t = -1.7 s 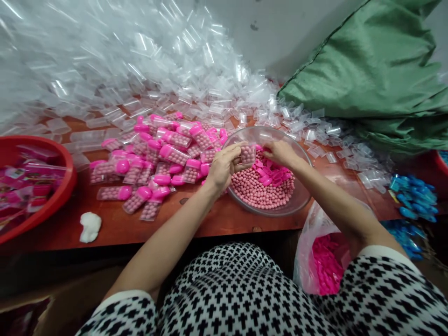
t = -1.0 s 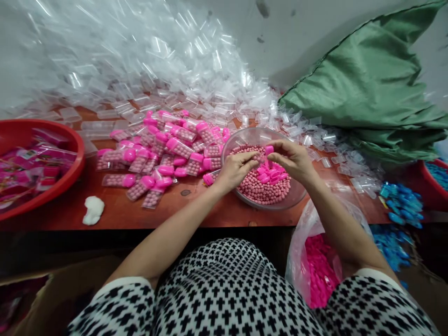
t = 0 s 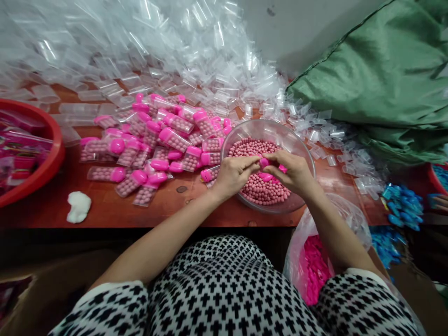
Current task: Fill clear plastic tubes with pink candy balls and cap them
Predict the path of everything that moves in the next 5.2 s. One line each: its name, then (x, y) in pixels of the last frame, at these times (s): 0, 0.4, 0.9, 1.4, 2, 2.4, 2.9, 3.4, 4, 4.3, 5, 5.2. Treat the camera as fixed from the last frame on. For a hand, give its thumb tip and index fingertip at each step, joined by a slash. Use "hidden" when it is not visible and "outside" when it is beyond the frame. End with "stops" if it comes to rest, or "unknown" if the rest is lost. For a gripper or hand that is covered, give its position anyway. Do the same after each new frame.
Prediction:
clear plastic candy tube: (252, 165) (260, 168) (264, 164) hidden hidden hidden hidden hidden hidden hidden hidden hidden
pink plastic cap: (264, 162) (274, 166) (272, 160) hidden hidden hidden hidden hidden hidden hidden hidden hidden
clear plastic candy tube: hidden hidden hidden (313, 150) (295, 163) (275, 180) (251, 167) (267, 165) (256, 159) (256, 160) (260, 161) (262, 163)
left hand: (261, 165)/(266, 160) (268, 169)/(270, 161) (263, 163)/(265, 155) (227, 137)/(224, 120) (286, 169)/(285, 166) (246, 155)/(247, 145) (242, 156)/(244, 142) (270, 172)/(271, 167) (263, 158)/(260, 152) (266, 157)/(263, 151) (271, 160)/(266, 156) (272, 164)/(266, 159)
right hand: (264, 170)/(263, 164) (284, 169)/(274, 162) (286, 156)/(267, 158) (313, 155)/(314, 153) (282, 172)/(285, 165) (279, 186)/(273, 187) (249, 176)/(253, 170) (273, 177)/(272, 159) (279, 169)/(276, 168) (269, 167)/(269, 164) (272, 174)/(273, 161) (269, 170)/(269, 159)

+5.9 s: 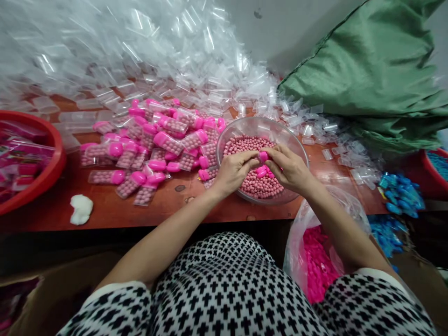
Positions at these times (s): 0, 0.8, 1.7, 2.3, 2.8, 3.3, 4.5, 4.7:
clear plastic candy tube: (252, 160) (251, 157) (255, 160) (260, 166) (257, 160) (179, 126) (253, 165) (253, 166)
left hand: (260, 161)/(264, 155) (256, 157)/(260, 150) (262, 160)/(259, 153) (263, 166)/(266, 159) (259, 159)/(261, 152) (192, 126)/(190, 121) (260, 166)/(267, 162) (260, 165)/(266, 161)
right hand: (266, 163)/(257, 153) (270, 162)/(264, 151) (294, 153)/(272, 154) (273, 159)/(262, 159) (273, 151)/(258, 154) (323, 146)/(324, 153) (262, 164)/(256, 164) (260, 162)/(253, 164)

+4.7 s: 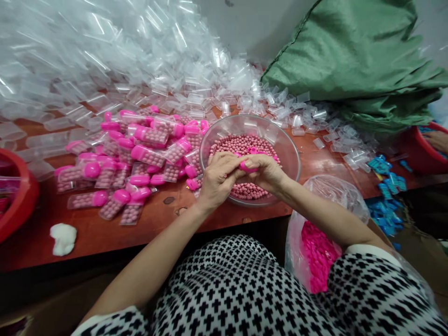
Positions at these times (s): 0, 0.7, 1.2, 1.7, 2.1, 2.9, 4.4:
clear plastic candy tube: hidden hidden (266, 150) (227, 159) (236, 153) (246, 156) (239, 156)
right hand: (244, 165)/(238, 167) (315, 139)/(315, 143) (270, 157)/(269, 155) (224, 163)/(225, 160) (235, 162)/(241, 154) (247, 164)/(247, 157) (259, 161)/(259, 154)

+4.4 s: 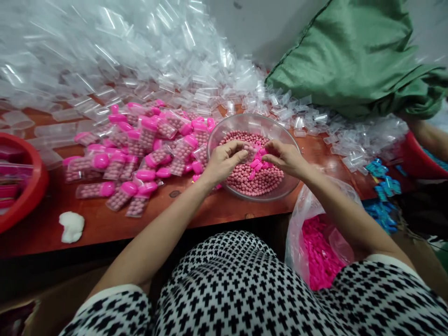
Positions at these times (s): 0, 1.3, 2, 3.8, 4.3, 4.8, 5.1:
clear plastic candy tube: (246, 152) (244, 155) (244, 162) (220, 142) hidden hidden hidden
pink plastic cap: (261, 153) (254, 151) (252, 159) (228, 134) hidden hidden hidden
clear plastic candy tube: hidden hidden hidden hidden (298, 131) (277, 122) (237, 144)
left hand: (253, 153)/(253, 148) (249, 156)/(253, 152) (249, 162)/(254, 162) (222, 136)/(221, 127) (176, 122)/(167, 107) (208, 138)/(206, 122) (224, 151)/(231, 139)
right hand: (263, 158)/(263, 152) (255, 156)/(251, 147) (256, 164)/(249, 161) (268, 131)/(250, 137) (299, 129)/(304, 134) (282, 126)/(278, 119) (242, 146)/(243, 149)

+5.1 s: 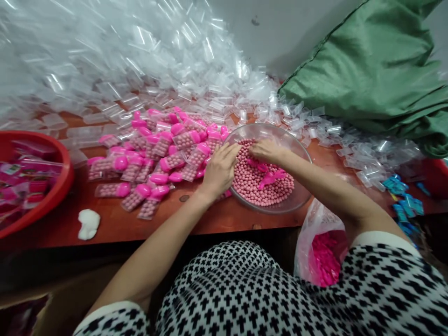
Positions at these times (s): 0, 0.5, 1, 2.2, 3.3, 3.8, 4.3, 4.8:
clear plastic candy tube: (248, 152) (249, 153) (262, 156) (261, 153) (257, 151) (260, 161) (257, 162) (258, 171)
left hand: (236, 160)/(244, 148) (247, 159)/(249, 145) (265, 161)/(262, 153) (266, 161)/(264, 155) (261, 153)/(253, 151) (268, 162)/(262, 157) (264, 165)/(266, 157) (264, 173)/(270, 168)
right hand: (253, 154)/(253, 157) (254, 159)/(256, 149) (273, 164)/(273, 157) (267, 163)/(267, 147) (257, 158)/(264, 154) (268, 164)/(267, 161) (274, 163)/(268, 154) (273, 175)/(270, 175)

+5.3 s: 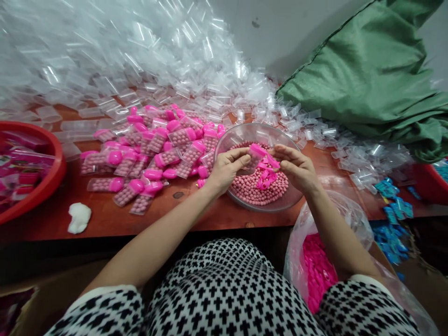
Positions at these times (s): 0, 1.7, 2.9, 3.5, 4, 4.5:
clear plastic candy tube: hidden (300, 148) (253, 158) (252, 158) (249, 153) (248, 157)
left hand: (256, 157)/(255, 152) (202, 137)/(191, 119) (253, 167)/(257, 160) (259, 156)/(252, 154) (253, 154)/(250, 151) (256, 154)/(250, 152)
right hand: (280, 163)/(273, 149) (298, 151)/(299, 151) (254, 168)/(256, 158) (272, 165)/(271, 163) (261, 165)/(264, 167) (257, 163)/(258, 155)

